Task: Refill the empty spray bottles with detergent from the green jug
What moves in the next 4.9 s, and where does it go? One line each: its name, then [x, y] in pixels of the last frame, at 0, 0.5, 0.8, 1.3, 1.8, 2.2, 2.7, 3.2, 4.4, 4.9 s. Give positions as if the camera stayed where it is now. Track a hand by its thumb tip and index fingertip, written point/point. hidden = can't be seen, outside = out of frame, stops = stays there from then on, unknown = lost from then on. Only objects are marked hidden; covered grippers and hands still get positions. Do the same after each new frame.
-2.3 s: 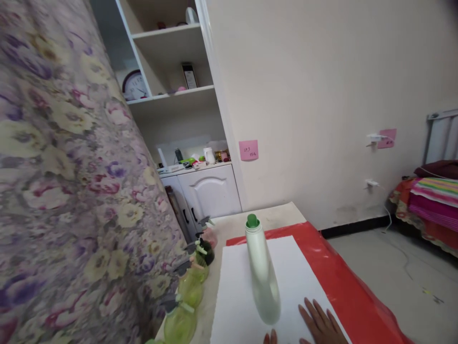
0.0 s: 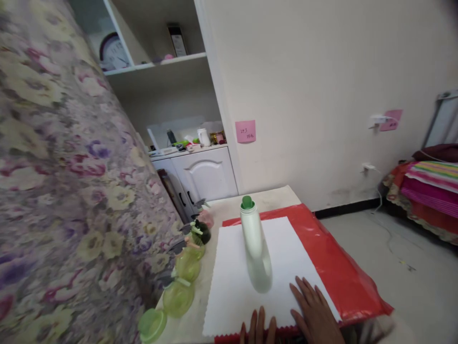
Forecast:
right hand: [294, 311]/[291, 287] [294, 310]/[291, 285] [294, 310]/[291, 286] [296, 315]/[293, 289] [281, 296]/[282, 272] stops

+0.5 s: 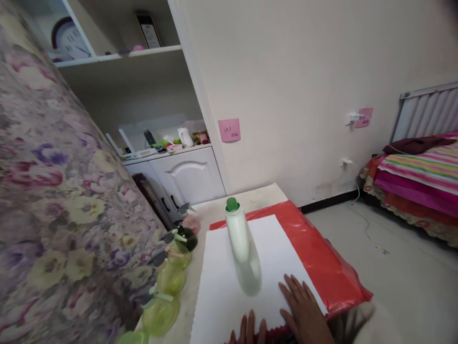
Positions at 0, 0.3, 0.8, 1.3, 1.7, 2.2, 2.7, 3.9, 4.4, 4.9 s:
right hand: [283, 309]/[279, 284] [282, 310]/[279, 285] [285, 314]/[281, 288] [270, 297]/[270, 273] stops

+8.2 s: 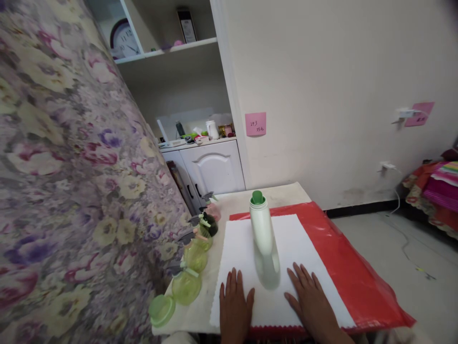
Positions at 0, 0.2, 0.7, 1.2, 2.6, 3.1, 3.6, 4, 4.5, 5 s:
left hand: [248, 289]/[240, 272] [248, 289]/[240, 272] [248, 289]/[241, 272] [248, 288]/[241, 272] [248, 289]/[240, 272] [248, 289]/[240, 272] [247, 289]/[240, 272] [246, 296]/[236, 278] [247, 299]/[237, 280] [246, 308]/[235, 287]

